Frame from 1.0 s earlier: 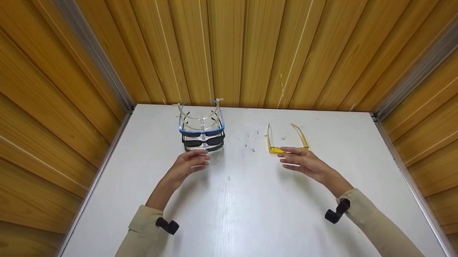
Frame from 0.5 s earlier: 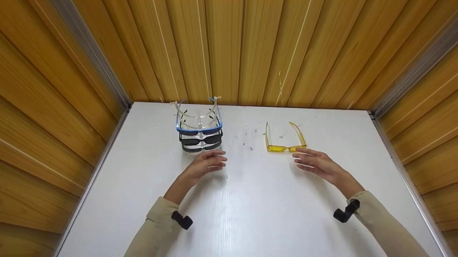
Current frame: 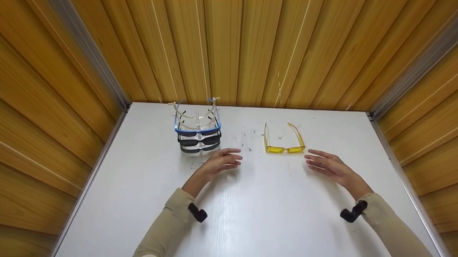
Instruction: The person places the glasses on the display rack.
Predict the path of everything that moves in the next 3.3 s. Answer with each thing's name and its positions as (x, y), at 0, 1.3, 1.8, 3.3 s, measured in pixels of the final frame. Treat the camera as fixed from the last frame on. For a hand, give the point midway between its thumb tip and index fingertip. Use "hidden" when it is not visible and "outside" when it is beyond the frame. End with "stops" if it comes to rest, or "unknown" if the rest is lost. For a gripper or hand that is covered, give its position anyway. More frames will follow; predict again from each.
yellow glasses: (286, 148) (286, 148) (285, 147) (280, 161)
left hand: (242, 158) (267, 139) (271, 141) (262, 151)
right hand: (313, 156) (314, 143) (309, 146) (305, 158)

